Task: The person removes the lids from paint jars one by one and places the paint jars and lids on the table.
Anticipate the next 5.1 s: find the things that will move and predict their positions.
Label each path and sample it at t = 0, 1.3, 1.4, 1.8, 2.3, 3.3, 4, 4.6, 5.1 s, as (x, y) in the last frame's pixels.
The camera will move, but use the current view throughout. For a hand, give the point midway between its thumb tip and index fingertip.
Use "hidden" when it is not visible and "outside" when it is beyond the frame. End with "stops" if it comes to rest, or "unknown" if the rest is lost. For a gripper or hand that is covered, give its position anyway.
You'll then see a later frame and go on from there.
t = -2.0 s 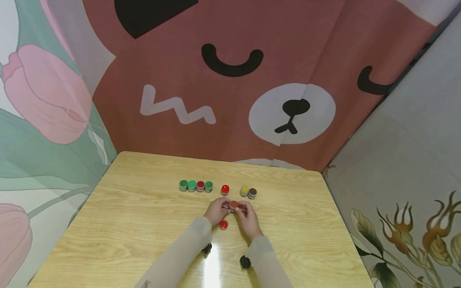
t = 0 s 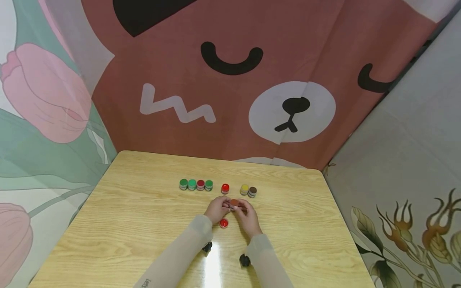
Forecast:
reddish-brown jar lid: (234, 202) (234, 203) (234, 203) (233, 203) (234, 202) (233, 203) (234, 202) (244, 207) (236, 226)
right hand: (237, 204) (238, 204) (238, 204) (237, 205) (237, 203) (235, 205) (236, 203) (249, 204) (240, 222)

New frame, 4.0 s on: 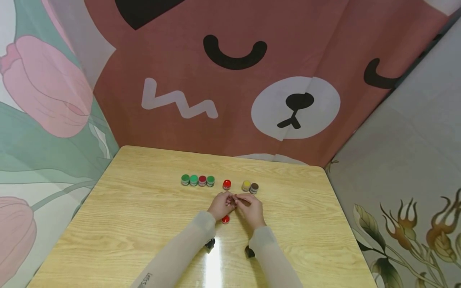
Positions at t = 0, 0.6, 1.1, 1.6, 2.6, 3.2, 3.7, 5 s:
reddish-brown paint jar: (232, 202) (235, 199) (235, 195) (235, 191) (235, 187) stops
reddish-brown jar lid: (236, 198) (245, 203) (238, 222) (236, 223) (233, 222) stops
left hand: (237, 203) (238, 201) (236, 196) (235, 195) (235, 196) (235, 200) (244, 194) (244, 192)
right hand: (237, 199) (250, 200) (242, 218) (238, 220) (238, 220) (244, 213) (253, 197) (254, 193)

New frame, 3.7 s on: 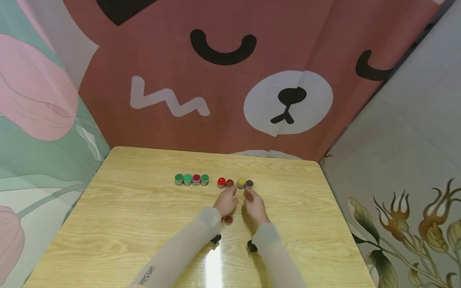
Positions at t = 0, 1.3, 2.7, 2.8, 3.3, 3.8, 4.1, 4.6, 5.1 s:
yellow paint jar: (241, 185) (242, 186) (238, 200) stops
yellow jar lid: (241, 182) (243, 184) (238, 197) stops
right hand: (248, 194) (249, 190) (245, 202) stops

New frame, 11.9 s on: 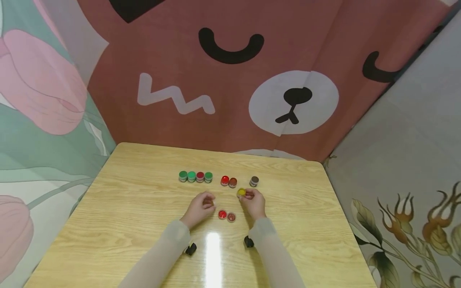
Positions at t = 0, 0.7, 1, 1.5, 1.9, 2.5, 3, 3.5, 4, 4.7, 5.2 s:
yellow paint jar: (241, 194) (241, 186) stops
yellow jar lid: (211, 202) (211, 211) stops
dark brown paint jar: (254, 182) (254, 182) (254, 182) (254, 182) (254, 182) (254, 182) (254, 182) (254, 182) (254, 182) (255, 189) (251, 195)
left hand: (217, 204) (215, 211) (217, 212) (218, 214) (218, 214) (218, 214) (230, 205) (250, 195) (253, 190) (255, 193) (250, 199)
right hand: (244, 195) (246, 188) (245, 187) (245, 187) (245, 186) (255, 189) (260, 186) (262, 186) (261, 186) (261, 190) (256, 195)

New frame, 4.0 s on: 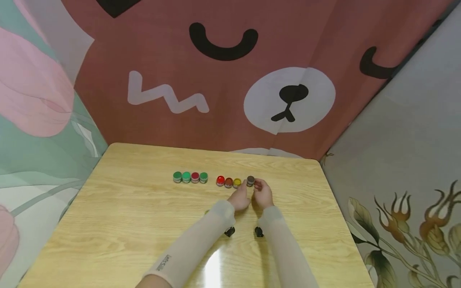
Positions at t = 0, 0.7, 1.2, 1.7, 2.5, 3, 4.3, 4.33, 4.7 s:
dark brown paint jar: (251, 182) (252, 189) (247, 196) (243, 199) stops
left hand: (249, 190) (251, 193) (246, 199) (240, 199) stops
right hand: (257, 185) (258, 190) (253, 195) (248, 199) stops

